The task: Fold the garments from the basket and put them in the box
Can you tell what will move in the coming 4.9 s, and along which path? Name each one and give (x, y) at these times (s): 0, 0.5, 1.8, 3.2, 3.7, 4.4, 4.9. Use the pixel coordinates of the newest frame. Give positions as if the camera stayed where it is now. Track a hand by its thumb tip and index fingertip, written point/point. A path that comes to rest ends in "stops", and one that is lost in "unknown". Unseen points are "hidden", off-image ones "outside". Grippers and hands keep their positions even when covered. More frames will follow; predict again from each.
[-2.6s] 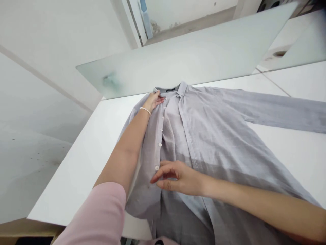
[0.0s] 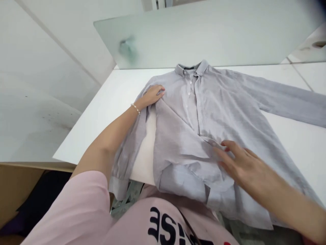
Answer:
grey button-up shirt: (201, 126) (201, 128) (201, 125) (204, 132) (203, 133) (206, 131) (207, 131)
left hand: (163, 93)/(165, 90) (170, 96)/(173, 90) (159, 81)/(154, 81) (186, 84)/(192, 81) (189, 78)/(192, 79) (193, 82)/(191, 79) (195, 92)/(195, 81)
right hand: (222, 166)/(207, 157) (167, 172)/(166, 171) (147, 189)/(147, 190) (201, 197)/(196, 186) (190, 204)/(186, 210) (212, 204)/(205, 207) (221, 199)/(210, 192)

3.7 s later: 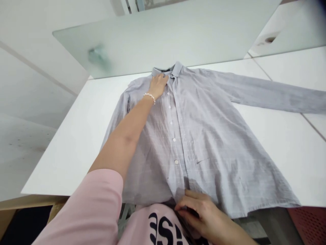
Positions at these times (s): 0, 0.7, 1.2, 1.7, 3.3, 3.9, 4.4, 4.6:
grey button-up shirt: (184, 133) (188, 130) (187, 130) (187, 132) (188, 139) (185, 140) stops
left hand: (165, 80)/(169, 80) (170, 83)/(168, 80) (173, 93)/(172, 83) (174, 98)/(174, 90) (165, 84)/(170, 86) (138, 82)/(138, 83) (140, 92)/(136, 81) (137, 88)/(134, 82)
right hand: (180, 209)/(177, 216) (201, 204)/(195, 208) (205, 198)/(195, 193) (153, 206)/(152, 189) (251, 27)/(253, 21) (184, 91)/(184, 88) (197, 85)/(200, 80) (198, 84)/(200, 79)

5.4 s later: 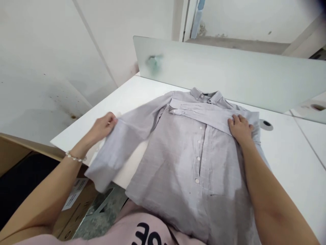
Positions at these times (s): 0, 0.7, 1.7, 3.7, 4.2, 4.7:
left hand: (117, 121)/(114, 123) (107, 120)/(105, 114) (154, 111)/(162, 105) (186, 98)/(185, 95) (186, 104)/(184, 94) (186, 100)/(185, 94)
right hand: (230, 119)/(232, 116) (220, 118)/(224, 112) (202, 147)/(194, 132) unknown

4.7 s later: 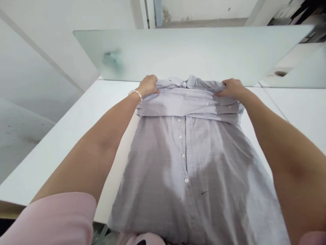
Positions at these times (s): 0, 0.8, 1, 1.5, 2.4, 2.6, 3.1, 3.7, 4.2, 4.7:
grey button-up shirt: (186, 153) (195, 135) (199, 145) (190, 169) (196, 167) (197, 168) (194, 167) (194, 171) (159, 170) (158, 165)
left hand: (160, 94)/(156, 87) (163, 68)/(161, 60) (141, 113)/(146, 111) (131, 171)/(143, 175) (149, 113)/(147, 114) (142, 111)/(139, 114) (136, 111)/(135, 112) (144, 140)/(134, 122) (127, 133)/(127, 130) (141, 140)/(133, 128)
right hand: (215, 96)/(224, 88) (243, 61)/(268, 55) (268, 125)/(285, 116) (275, 203)/(247, 181) (258, 123)/(257, 125) (250, 125)/(255, 133) (261, 129)/(259, 134) (271, 184)/(271, 180) (142, 160)/(145, 143) (119, 212)/(119, 183)

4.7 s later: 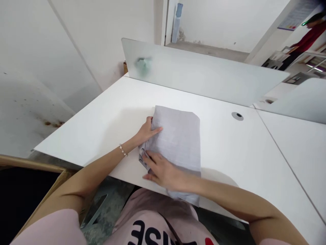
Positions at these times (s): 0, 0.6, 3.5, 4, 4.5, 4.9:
grey button-up shirt: (174, 148) (175, 158) hidden hidden (47, 199) (47, 199)
lavender striped shirt: hidden hidden hidden hidden (205, 168) (205, 182)
left hand: (163, 128)/(155, 119) (165, 129)/(164, 131) (190, 190)/(190, 193) (197, 188)/(197, 191) (166, 149)/(171, 149) (174, 160)/(170, 147)
right hand: (143, 176)/(142, 156) (204, 169)/(201, 157) unknown

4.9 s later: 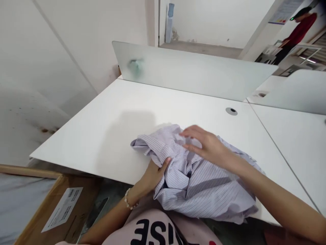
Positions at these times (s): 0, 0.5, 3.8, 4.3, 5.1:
lavender striped shirt: (199, 177) (201, 177) (199, 170) (189, 160) (200, 156)
left hand: (170, 158)/(166, 146) (172, 167)/(180, 156) (175, 45)/(168, 23) (184, 52)/(186, 31) (160, 42)/(167, 18)

